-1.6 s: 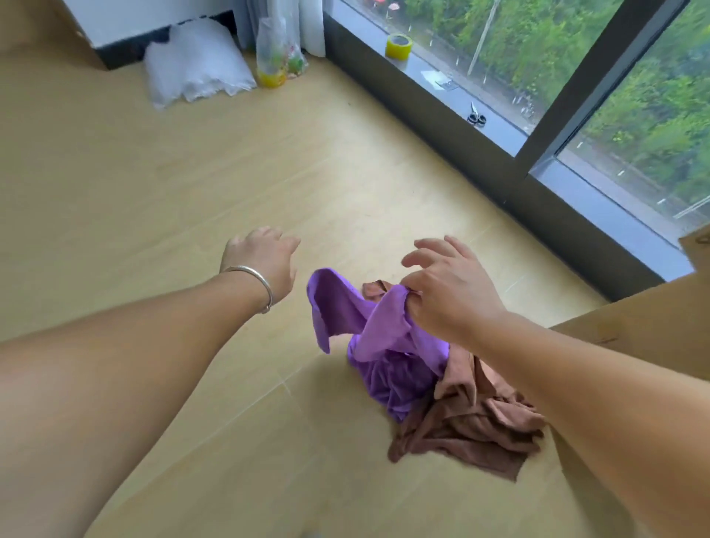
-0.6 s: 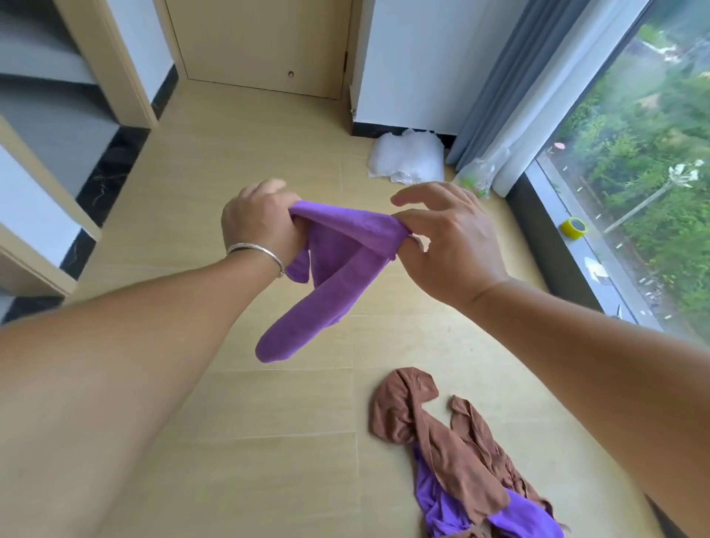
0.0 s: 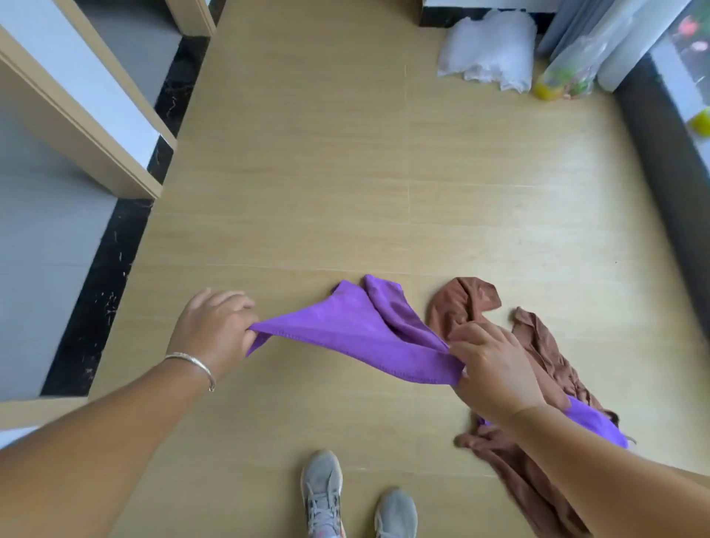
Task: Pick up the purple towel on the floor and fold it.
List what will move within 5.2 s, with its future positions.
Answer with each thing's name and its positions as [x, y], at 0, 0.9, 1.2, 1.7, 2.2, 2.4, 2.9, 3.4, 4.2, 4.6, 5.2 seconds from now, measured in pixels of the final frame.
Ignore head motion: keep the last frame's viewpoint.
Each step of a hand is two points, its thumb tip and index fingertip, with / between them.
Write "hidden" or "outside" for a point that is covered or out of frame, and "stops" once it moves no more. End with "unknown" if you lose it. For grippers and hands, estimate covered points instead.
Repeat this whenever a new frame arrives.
purple towel: [361, 333] [343, 300] [337, 200] [337, 261] [352, 381] [353, 390] [359, 370] [360, 363] [362, 328] [362, 327] [357, 349]
left hand: [245, 337]/[249, 335] [240, 242]/[242, 247] [202, 103]/[193, 115] [233, 269]/[205, 284] [245, 480]/[254, 466] [264, 474]/[267, 466] [304, 312]/[305, 311] [337, 370]/[339, 344] [338, 356]/[341, 336] [321, 371]/[327, 352] [306, 361]/[313, 339]
right hand: [464, 378]/[456, 368] [446, 260]/[437, 259] [483, 130]/[469, 133] [463, 299]/[454, 281] [434, 472]/[428, 459] [427, 473]/[422, 461] [423, 331]/[427, 341] [385, 366]/[382, 342] [379, 355]/[379, 335] [388, 381]/[385, 361] [404, 363]/[405, 349]

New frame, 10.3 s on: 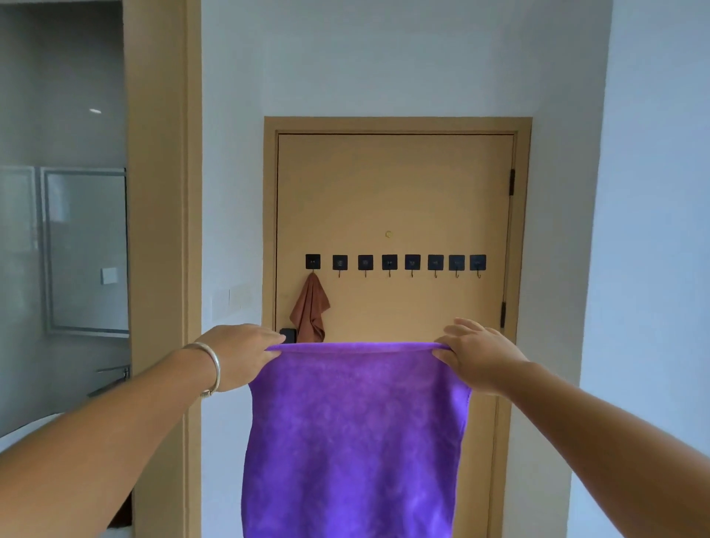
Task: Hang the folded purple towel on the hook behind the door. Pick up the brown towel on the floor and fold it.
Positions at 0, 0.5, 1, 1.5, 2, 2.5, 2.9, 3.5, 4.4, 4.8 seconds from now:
purple towel: [353, 441] [349, 359] [331, 335] [327, 317] [339, 304] [335, 301] [331, 300] [339, 313] [341, 283] hidden
left hand: [275, 345]/[266, 361] [298, 308]/[296, 312] [295, 299]/[292, 303] [299, 283]/[295, 288] [310, 271]/[312, 272] [304, 271]/[316, 272] [311, 274]/[320, 271] [327, 310]/[333, 307] [415, 278]/[419, 262] [471, 291]/[478, 275]
right hand: [433, 348]/[430, 342] [396, 305]/[395, 303] [368, 293]/[370, 293] [360, 281]/[363, 284] [366, 268]/[367, 268] [365, 269]/[353, 267] [355, 271]/[348, 269] [344, 297]/[341, 292] [434, 282]/[436, 271] [495, 296]/[502, 283]

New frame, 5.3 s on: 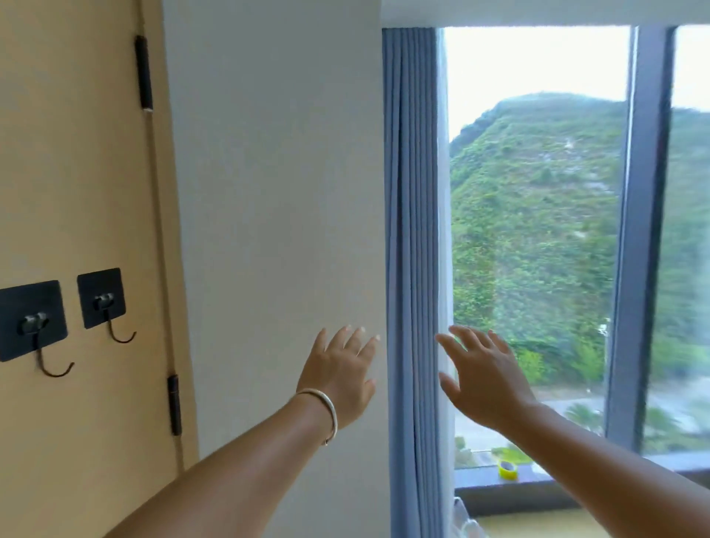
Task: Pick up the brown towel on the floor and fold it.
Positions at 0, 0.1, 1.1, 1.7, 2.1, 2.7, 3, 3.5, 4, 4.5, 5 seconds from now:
left hand: [371, 372]/[370, 328] [390, 375]/[388, 331] outside outside outside unknown
right hand: [433, 373]/[432, 335] [459, 377]/[458, 337] unknown

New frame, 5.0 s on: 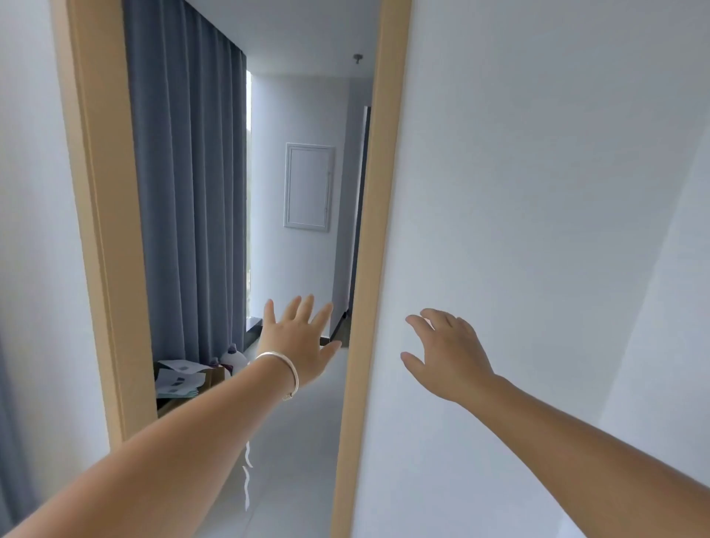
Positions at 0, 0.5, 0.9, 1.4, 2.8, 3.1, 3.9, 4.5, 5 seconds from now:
left hand: [338, 335]/[330, 296] [176, 333]/[164, 303] outside outside outside outside outside unknown
right hand: [403, 348]/[408, 315] [232, 327]/[234, 304] [30, 355]/[26, 327] outside outside outside outside unknown

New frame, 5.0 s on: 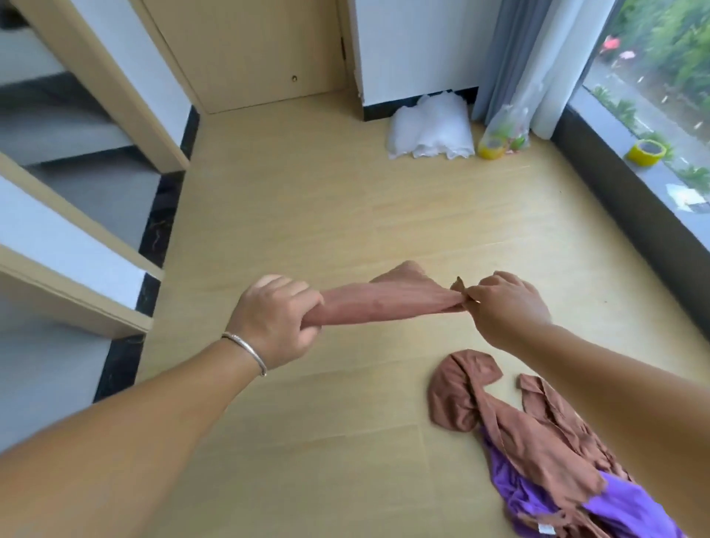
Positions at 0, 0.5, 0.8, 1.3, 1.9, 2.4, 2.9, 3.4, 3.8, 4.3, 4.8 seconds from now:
brown towel: [388, 297] [369, 354] [369, 354] [369, 354] [371, 352] [370, 347] [363, 381] [344, 403] [320, 417] [337, 418] [292, 309]
left hand: [310, 316]/[311, 314] outside/[312, 501] [284, 516]/[287, 476] [315, 434]/[323, 404] [338, 398]/[347, 374] [334, 377]/[339, 376] [332, 465]/[335, 434] [352, 445]/[348, 447] [309, 417]/[306, 421] [252, 400]/[264, 395] [182, 255]/[182, 272]
right hand: [466, 295]/[460, 295] [415, 463]/[414, 433] [392, 479]/[392, 433] [392, 443]/[399, 408] [410, 418]/[400, 395] [410, 397]/[404, 390] [389, 438]/[390, 442] [353, 453]/[350, 447] [314, 428]/[311, 428] [374, 388]/[372, 388] [349, 228]/[355, 239]

